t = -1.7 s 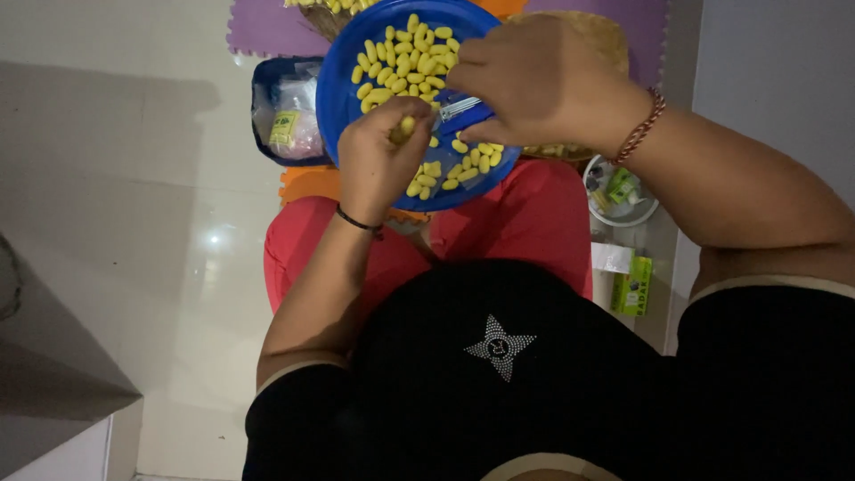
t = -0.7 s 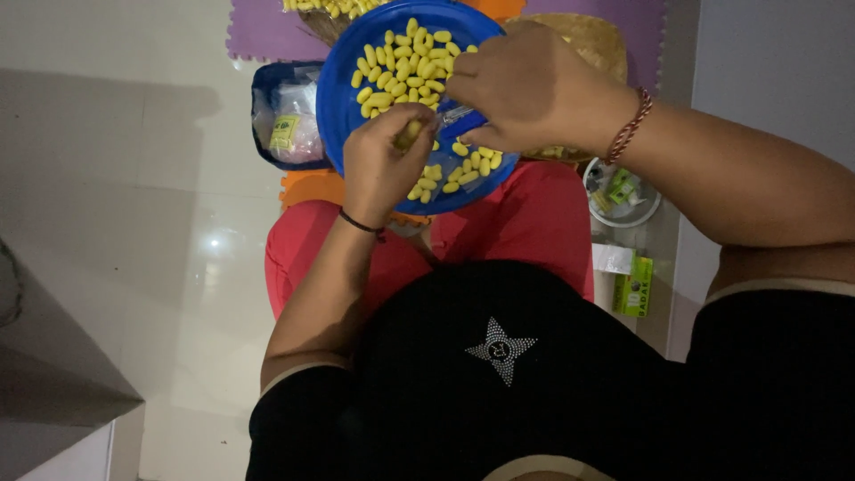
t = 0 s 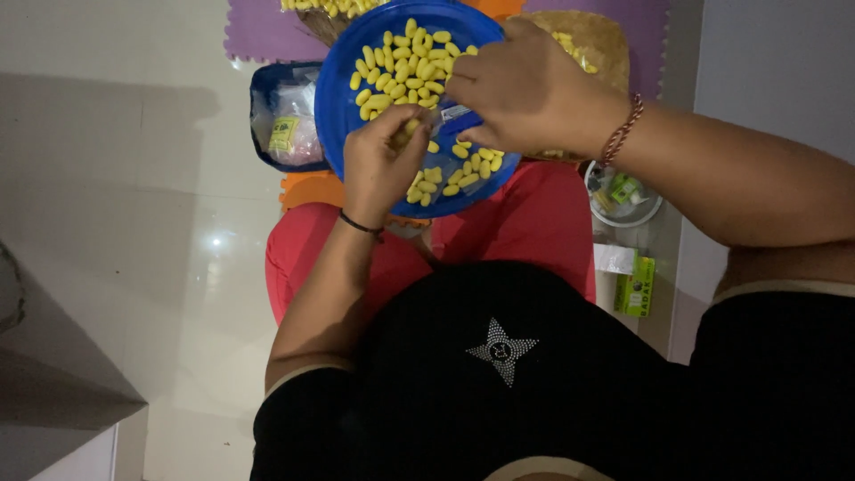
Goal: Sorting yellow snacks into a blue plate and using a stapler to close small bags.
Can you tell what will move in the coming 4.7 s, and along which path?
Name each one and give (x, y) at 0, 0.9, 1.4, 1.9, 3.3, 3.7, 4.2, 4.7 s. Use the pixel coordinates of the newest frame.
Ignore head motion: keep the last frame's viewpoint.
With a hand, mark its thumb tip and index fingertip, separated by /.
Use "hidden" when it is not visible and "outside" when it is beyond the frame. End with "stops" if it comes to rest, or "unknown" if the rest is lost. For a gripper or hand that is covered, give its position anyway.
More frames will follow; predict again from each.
blue stapler: (460, 122) (460, 129) (453, 128) hidden (428, 140) (428, 140) (428, 140) hidden
small clear bag of yellow snacks: (414, 127) (424, 132) (396, 107) (413, 101) hidden hidden hidden hidden
small clear bag of yellow snacks: (474, 168) (474, 168) (474, 168) (474, 168) (460, 181) (456, 189) (441, 156) (435, 158)
left hand: (424, 128)/(422, 115) (429, 146)/(423, 122) (402, 128)/(386, 113) (419, 124)/(411, 109) (453, 200)/(462, 178) (446, 220)/(468, 179) (431, 151)/(433, 131) (433, 131)/(432, 108)
right hand: (472, 129)/(465, 88) (459, 135)/(465, 106) (460, 152)/(447, 108) (435, 135)/(428, 94) (465, 197)/(455, 167) (465, 189)/(462, 169) (467, 146)/(462, 146) (450, 133)/(450, 125)

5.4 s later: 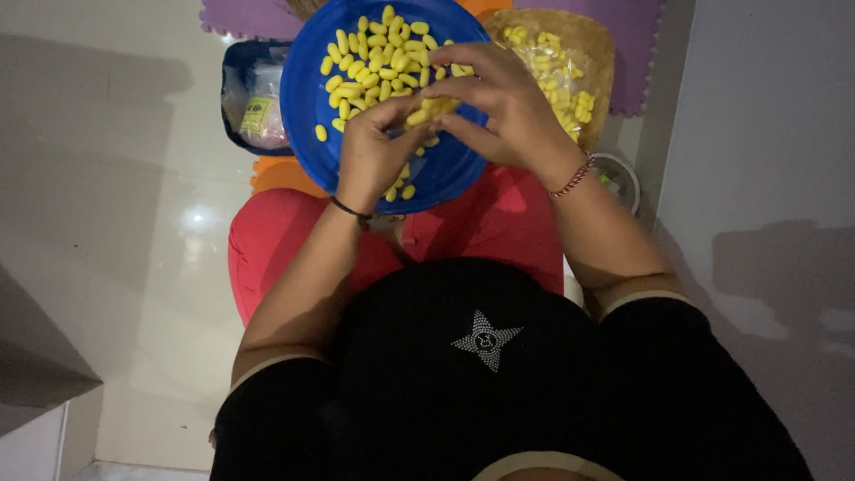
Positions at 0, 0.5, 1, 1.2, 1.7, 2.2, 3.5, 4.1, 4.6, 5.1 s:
blue stapler: (431, 121) (431, 121) (431, 121) (431, 121) (431, 121) (431, 121) (431, 121) (420, 122) (463, 85) (440, 146)
small clear bag of yellow snacks: (432, 111) (434, 118) (423, 122) (427, 115) (427, 117) (426, 121) (398, 131) (380, 123) (373, 121) (397, 133)
left hand: (433, 130)/(425, 104) (441, 135)/(439, 101) (440, 129)/(436, 101) (437, 125)/(435, 99) (438, 126)/(436, 102) (445, 145)/(428, 92) (400, 124)/(401, 113) (384, 114)/(383, 103) (381, 113)/(385, 103) (410, 127)/(415, 121)
right hand: (435, 118)/(428, 94) (458, 119)/(448, 101) (445, 125)/(442, 114) (453, 125)/(451, 112) (451, 127)/(449, 110) (451, 122)/(452, 121) (425, 141)/(424, 98) (428, 150)/(416, 110) (466, 104)/(460, 58) (450, 165)/(442, 112)

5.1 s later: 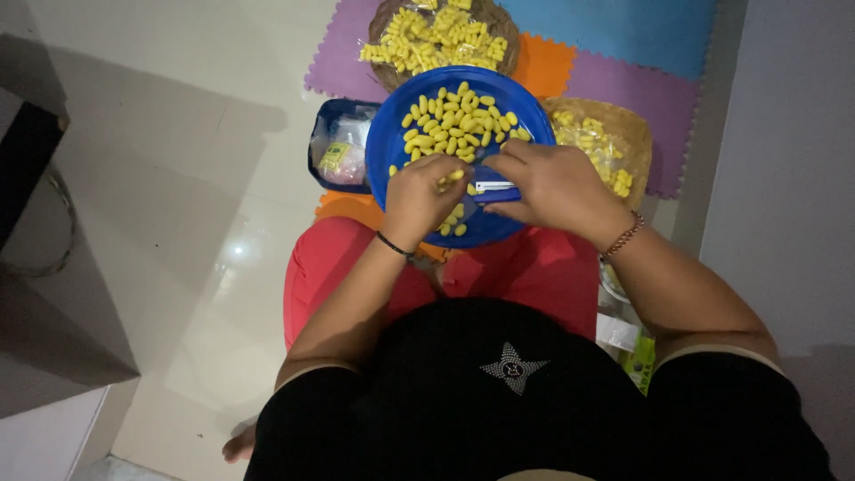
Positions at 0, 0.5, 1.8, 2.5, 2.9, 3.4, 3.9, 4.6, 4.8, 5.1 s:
blue stapler: (496, 187) (497, 185) (533, 123) (533, 132) (533, 132) (527, 138) (526, 143) (535, 140) stops
small clear bag of yellow snacks: (453, 178) (455, 181) (471, 116) (472, 125) (475, 125) (465, 133) (468, 140) (469, 133) (472, 136) (470, 144)
left hand: (462, 175)/(467, 171) (468, 176)/(470, 168) (490, 121)/(491, 107) (491, 135)/(492, 113) (494, 138)/(494, 113) (475, 142)/(482, 117) (490, 160)/(489, 128) (485, 142)/(486, 124) (487, 146)/(489, 124) (497, 167)/(501, 119)
right hand: (493, 211)/(492, 166) (488, 205)/(494, 170) (522, 144)/(521, 88) (524, 149)/(526, 106) (524, 155)/(523, 106) (517, 153)/(528, 121) (512, 154)/(527, 129) (520, 160)/(524, 105) (519, 158)/(527, 118) (516, 151)/(517, 116)

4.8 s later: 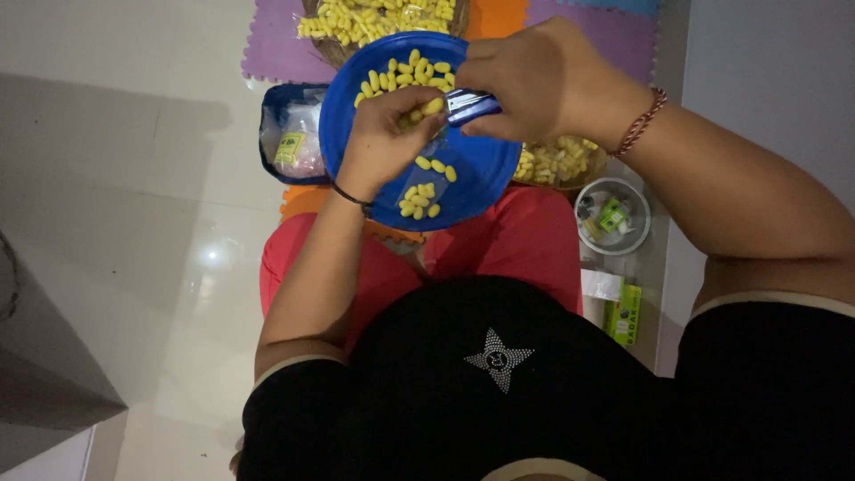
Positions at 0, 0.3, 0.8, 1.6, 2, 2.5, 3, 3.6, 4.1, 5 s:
blue stapler: (472, 107) (470, 108) (460, 111) (435, 161) (443, 167) stops
small clear bag of yellow snacks: (425, 111) (422, 120) (414, 116) (412, 110) (467, 126) (572, 110) (555, 113) hidden hidden hidden
small clear bag of yellow snacks: (419, 199) (419, 199) (419, 199) (419, 199) (419, 199) (419, 199) (412, 204) (394, 188) (417, 168) (367, 138)
left hand: (440, 120)/(439, 96) (452, 142)/(449, 89) (427, 127)/(428, 89) (398, 99)/(394, 81) (468, 148)/(458, 140) (363, 160)/(355, 134) (419, 218)/(392, 185) (386, 202)/(381, 158) (412, 181)/(422, 120) (404, 158)/(396, 131)
right hand: (475, 128)/(477, 84) (470, 122)/(465, 83) (457, 132)/(458, 85) (430, 179)/(428, 138) (471, 160)/(476, 148) (574, 127)/(571, 128) (542, 167)/(550, 136) (452, 197)/(444, 178) (421, 186)/(415, 170) (409, 146)/(404, 124)

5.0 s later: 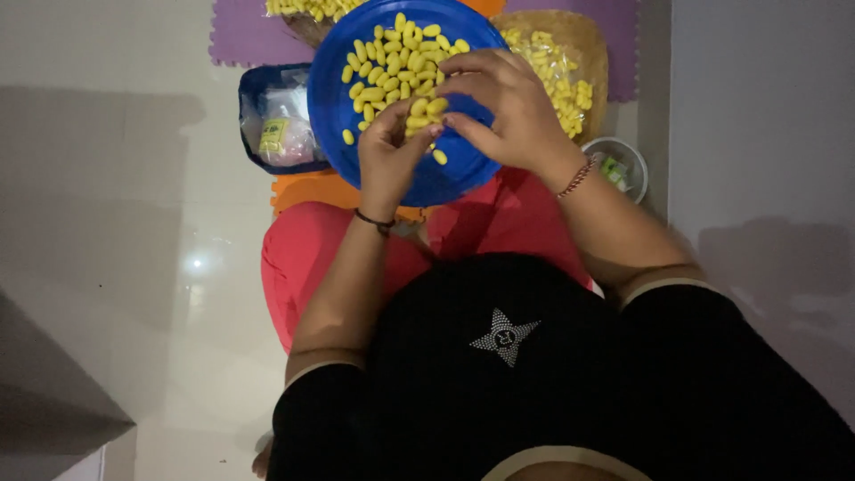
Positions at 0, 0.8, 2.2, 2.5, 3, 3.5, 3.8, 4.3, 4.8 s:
blue stapler: (534, 143) (534, 143) (534, 143) (443, 116) (442, 120) (465, 101) (452, 132) (445, 135) (447, 140)
small clear bag of yellow snacks: (426, 115) (428, 129) (403, 148) (395, 149) (394, 142) (384, 143) (392, 148) (403, 150) (408, 147)
left hand: (435, 131)/(423, 102) (442, 133)/(439, 119) (406, 148)/(403, 138) (390, 138)/(390, 131) (406, 141)/(403, 131) (401, 137)/(399, 128) (408, 143)/(402, 131) (419, 147)/(413, 135) (416, 154)/(411, 135)
right hand: (448, 117)/(442, 94) (447, 123)/(452, 114) (421, 135)/(426, 137) (446, 149)/(440, 105) (449, 148)/(444, 105) (479, 103)/(461, 96) (454, 163)/(448, 101) (450, 158)/(448, 118) (454, 155)/(455, 127)

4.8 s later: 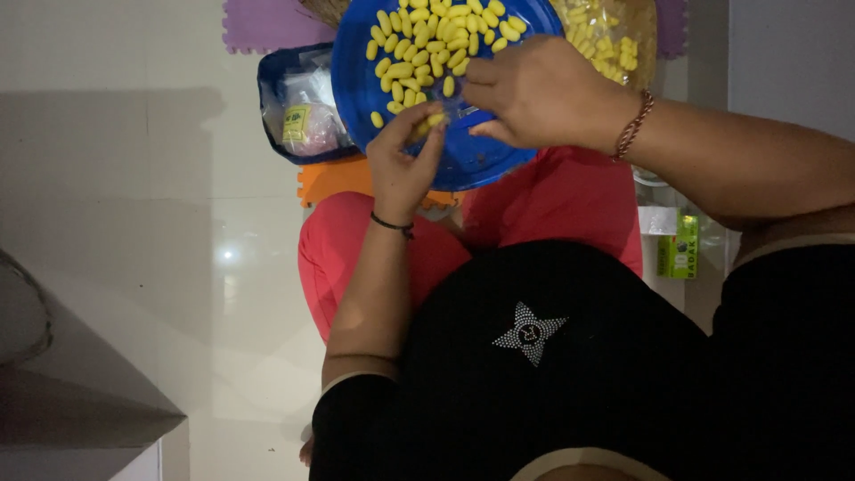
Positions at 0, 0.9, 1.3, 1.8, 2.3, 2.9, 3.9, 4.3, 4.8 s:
blue stapler: (470, 116) (468, 123) (472, 118) (544, 53) (619, 117) (563, 152) (601, 153) (607, 159) (589, 171)
small clear bag of yellow snacks: (432, 122) (434, 128) (437, 128) (432, 111) (429, 143) stops
left hand: (441, 127)/(435, 107) (441, 129)/(438, 110) (449, 138)/(442, 107) (430, 116)/(416, 93) (415, 81)/(402, 47) (456, 143)/(478, 138) (494, 128)/(514, 144) (498, 133)/(524, 155) (495, 132)/(522, 164)
right hand: (482, 125)/(482, 94) (478, 137)/(475, 97) (474, 126)/(481, 95) (541, 41)/(522, 28) (601, 102)/(596, 97) (502, 184)/(533, 166) (642, 165)/(671, 147) (668, 153)/(673, 142) (663, 137)/(666, 141)

